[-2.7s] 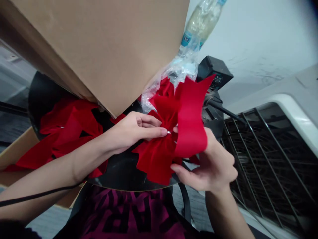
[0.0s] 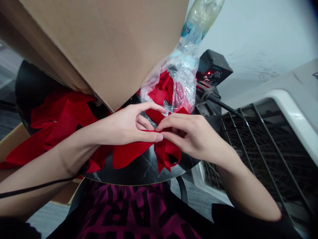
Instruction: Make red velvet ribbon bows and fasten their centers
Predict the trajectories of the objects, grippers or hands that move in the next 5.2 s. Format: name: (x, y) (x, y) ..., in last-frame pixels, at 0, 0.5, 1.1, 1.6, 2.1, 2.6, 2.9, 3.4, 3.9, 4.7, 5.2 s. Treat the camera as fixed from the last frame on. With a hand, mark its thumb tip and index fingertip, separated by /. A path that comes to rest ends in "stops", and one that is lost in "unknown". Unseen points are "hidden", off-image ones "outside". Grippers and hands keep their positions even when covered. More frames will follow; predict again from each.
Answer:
red velvet ribbon bow: (159, 133) (162, 130) (167, 129) (169, 130) (163, 123) (164, 122) (163, 121) (163, 122) (165, 129) (164, 129) (159, 117)
left hand: (161, 137)/(166, 112) (163, 135)/(168, 119) (163, 142)/(169, 124) (165, 140)/(172, 124) (163, 125)/(165, 118) (164, 124)/(165, 113) (163, 121)/(165, 114) (162, 121)/(165, 119) (165, 135)/(164, 118) (164, 132)/(161, 114) (160, 116)/(153, 111)
right hand: (162, 134)/(158, 134) (168, 135)/(162, 127) (174, 131)/(170, 124) (174, 135)/(173, 127) (170, 131)/(167, 130) (176, 132)/(169, 131) (176, 135)/(167, 132) (172, 128)/(164, 123) (166, 127)/(167, 128) (172, 139)/(172, 134) (185, 125)/(186, 122)

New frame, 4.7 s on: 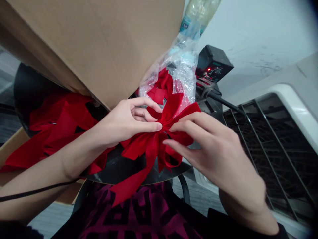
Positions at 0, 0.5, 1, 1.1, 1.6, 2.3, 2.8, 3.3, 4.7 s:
red velvet ribbon bow: (163, 128) (158, 116) (157, 115) (157, 114) (155, 119) (155, 121) (154, 122) stops
black soldering iron: (223, 101) (223, 101) (225, 101) (231, 102) (214, 143) (201, 141) (195, 136) (202, 143) (190, 140)
left hand: (163, 132)/(159, 113) (159, 116)/(151, 111) (154, 112)/(158, 106) (155, 114)/(158, 107) (154, 119)/(158, 114) (155, 121)/(159, 117) (153, 122)/(158, 117) (151, 122)/(158, 118) (150, 122)/(157, 119)
right hand: (171, 138)/(171, 133) (185, 124)/(186, 121) (213, 94)/(217, 92) (222, 97)/(225, 97) (204, 137)/(204, 131) (182, 133)/(184, 131) (176, 130)/(179, 128) (184, 135)/(187, 133) (169, 132)/(174, 131)

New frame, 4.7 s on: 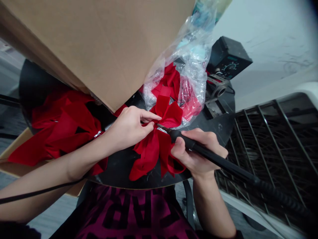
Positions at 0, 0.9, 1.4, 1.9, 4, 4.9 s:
red velvet ribbon bow: (157, 124) (165, 125) (180, 156) (127, 179) outside (125, 186)
black soldering iron: (200, 149) (283, 125) (249, 100) (240, 100) hidden hidden
left hand: (153, 123)/(162, 119) (165, 124)/(169, 118) (177, 159)/(176, 145) (124, 178)/(124, 173) unknown
right hand: (175, 136)/(181, 135) (279, 118)/(282, 122) (234, 95)/(237, 94) (222, 95)/(223, 97) (137, 232)/outside (130, 186)/(128, 180)

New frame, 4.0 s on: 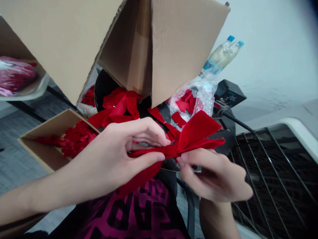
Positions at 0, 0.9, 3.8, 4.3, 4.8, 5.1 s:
red velvet ribbon bow: (171, 151) (168, 140) (179, 124) stops
black soldering iron: (232, 118) (232, 118) (212, 108) (213, 109) (214, 110) (212, 107)
left hand: (167, 156)/(168, 147) (168, 146)/(165, 134) (181, 123)/(178, 120) stops
right hand: (179, 157)/(175, 157) (172, 140)/(168, 140) (204, 131)/(206, 130) unknown

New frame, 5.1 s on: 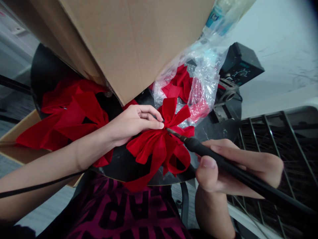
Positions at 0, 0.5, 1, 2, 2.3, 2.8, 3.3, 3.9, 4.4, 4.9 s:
red velvet ribbon bow: (165, 129) (166, 129) (166, 123) (168, 128) (171, 131) (171, 134) (171, 135) (170, 131) (169, 132) (168, 133)
left hand: (167, 126)/(163, 122) (167, 126)/(163, 121) (165, 117)/(164, 115) (166, 126)/(168, 118) (169, 134)/(169, 121) (169, 138)/(171, 123) (169, 140)/(172, 123) (167, 128)/(170, 121) (169, 128)/(168, 127) (171, 128)/(168, 129)

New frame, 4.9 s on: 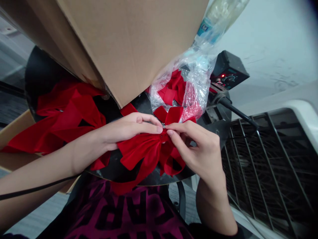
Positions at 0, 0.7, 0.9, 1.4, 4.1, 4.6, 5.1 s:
folded red ribbon loop: hidden hidden hidden hidden (163, 114) (207, 142) (155, 197)
right hand: (171, 133)/(166, 130) (179, 135)/(175, 129) (182, 136)/(178, 131) (173, 141)/(173, 133) (163, 119)/(165, 113) (209, 146)/(211, 135) (156, 197)/(158, 182)

